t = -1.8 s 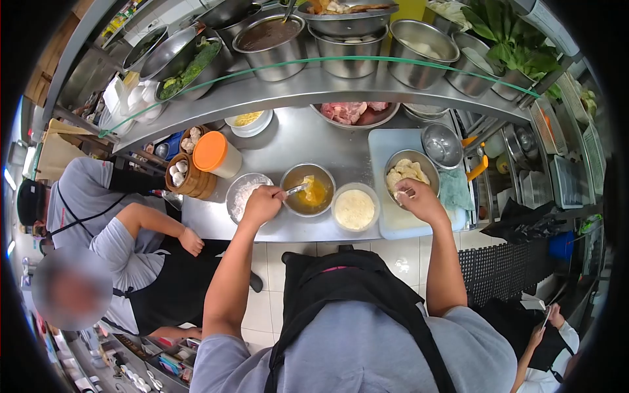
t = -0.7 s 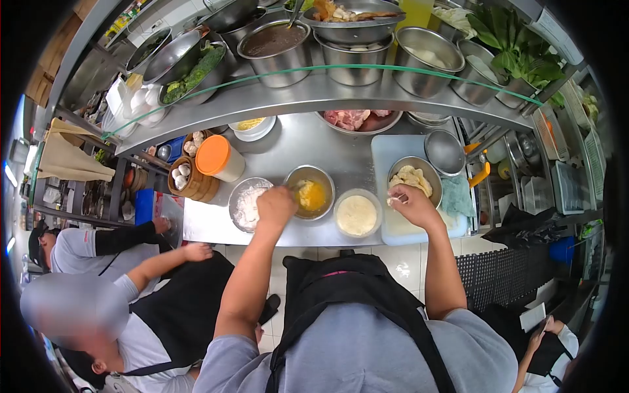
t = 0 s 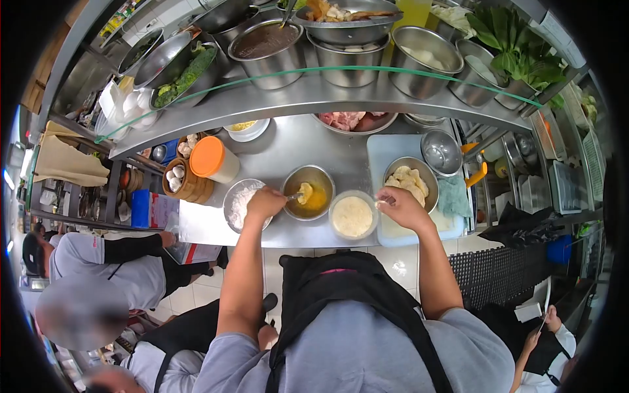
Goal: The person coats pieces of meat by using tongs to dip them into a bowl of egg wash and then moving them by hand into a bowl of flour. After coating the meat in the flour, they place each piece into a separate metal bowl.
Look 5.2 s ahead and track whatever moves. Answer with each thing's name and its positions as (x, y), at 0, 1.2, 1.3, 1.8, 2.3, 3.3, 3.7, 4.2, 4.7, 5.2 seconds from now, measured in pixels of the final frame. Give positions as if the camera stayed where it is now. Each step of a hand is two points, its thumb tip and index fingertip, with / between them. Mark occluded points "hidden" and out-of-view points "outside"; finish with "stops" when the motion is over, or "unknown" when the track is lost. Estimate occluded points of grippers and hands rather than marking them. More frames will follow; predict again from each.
metal tongs: (292, 197) (293, 201) (310, 203) (319, 214) (278, 229) (268, 223) (255, 223) (252, 222) (255, 222) (247, 226)
coated piece of meat: (305, 193) (308, 197) (328, 197) (340, 213) (343, 213) (343, 209) (342, 212) hidden hidden hidden
left hand: (283, 199)/(281, 199) (284, 209)/(282, 210) (300, 209)/(297, 211) (314, 221)/(306, 223) (275, 238)/(272, 239) (266, 235)/(264, 232) (255, 232)/(255, 232) (254, 234)/(254, 234) (255, 232)/(254, 231) (248, 236)/(248, 237)
right hand: (380, 206)/(379, 198) (366, 202)/(366, 185) (373, 196)/(373, 180) (350, 206)/(341, 194) (356, 211)/(346, 203) (348, 213)/(343, 201) (351, 225)/(343, 209) (357, 217)/(352, 204) (350, 217)/(352, 213) (354, 219)/(356, 202)

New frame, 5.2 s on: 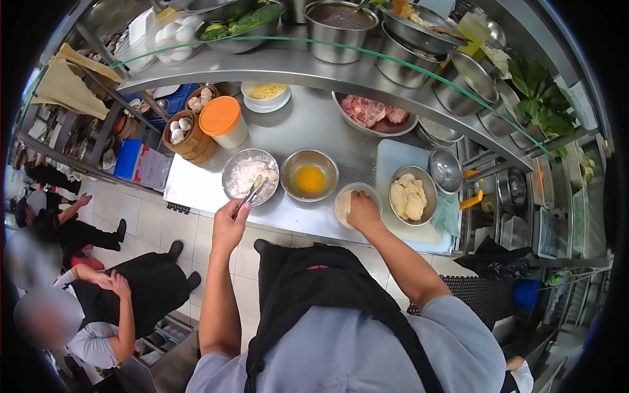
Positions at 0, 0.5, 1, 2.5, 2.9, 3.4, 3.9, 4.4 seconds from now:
metal tongs: (251, 194) (257, 192) (261, 193) (258, 196) (263, 194) (268, 192) (255, 190) (259, 191)
left hand: (250, 204)/(248, 205) (256, 203)/(254, 203) (260, 204)/(259, 204) (259, 206)/(258, 206) (262, 205)/(261, 204) (265, 201)/(263, 203) (255, 200)/(254, 201) (256, 202)/(256, 203)
right hand: (352, 213)/(358, 197) (354, 205)/(356, 202) (347, 207)/(347, 206) (357, 209)/(357, 200) (355, 213)/(356, 211) (349, 204)/(350, 192) (355, 205)/(352, 195) (351, 210)/(350, 204)

